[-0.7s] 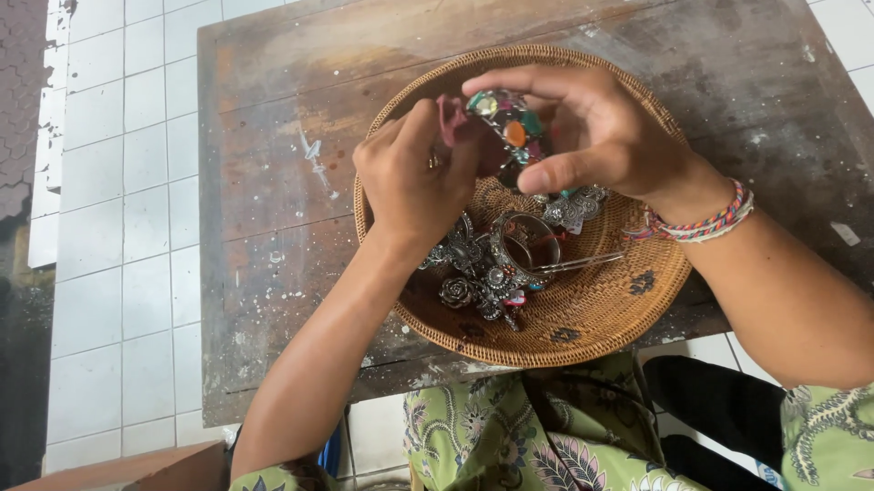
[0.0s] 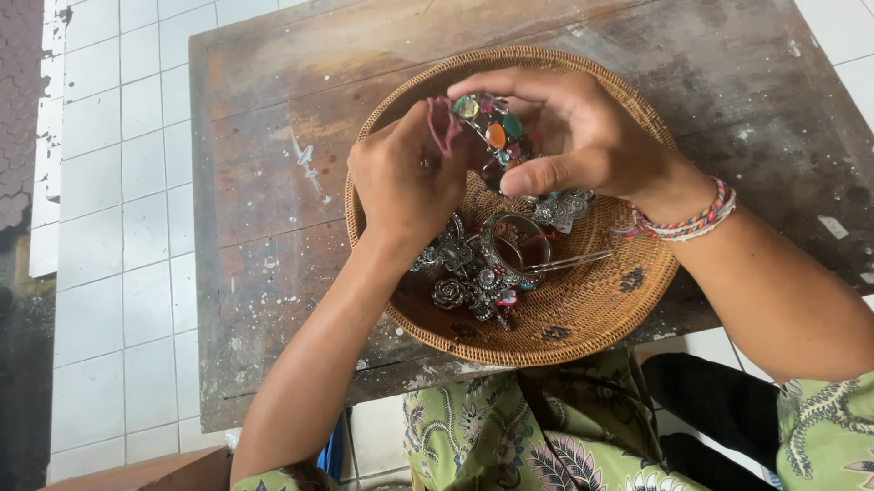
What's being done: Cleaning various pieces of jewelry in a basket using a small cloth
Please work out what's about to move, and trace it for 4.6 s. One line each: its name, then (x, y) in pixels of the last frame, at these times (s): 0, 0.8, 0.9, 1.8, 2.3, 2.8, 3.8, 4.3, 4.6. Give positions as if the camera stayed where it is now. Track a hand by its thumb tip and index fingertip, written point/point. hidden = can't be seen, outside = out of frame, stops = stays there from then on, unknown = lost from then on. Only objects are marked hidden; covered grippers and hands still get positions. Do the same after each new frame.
silver bracelet with multicolored stones: (493, 134) (495, 133) (491, 137) (486, 143) (499, 150) (511, 88) (484, 117) (497, 108) (495, 100)
small maroon cloth: (447, 130) (447, 128) (446, 125) (445, 133) (464, 152) (444, 119) (443, 139) (444, 129) (455, 142)
left hand: (453, 125)/(452, 154) (451, 131)/(433, 157) (455, 120)/(435, 154) (443, 123)/(431, 152) (443, 119)/(448, 139) (454, 113)/(436, 116) (477, 137)/(458, 149) (476, 134)/(468, 135) (485, 154)/(451, 120)
right hand: (503, 187)/(453, 99) (507, 196)/(458, 87) (505, 179)/(452, 107) (498, 207)/(456, 93) (507, 192)/(452, 124) (513, 155)/(490, 29) (491, 191)/(464, 71) (481, 171)/(467, 62) (474, 172)/(476, 40)

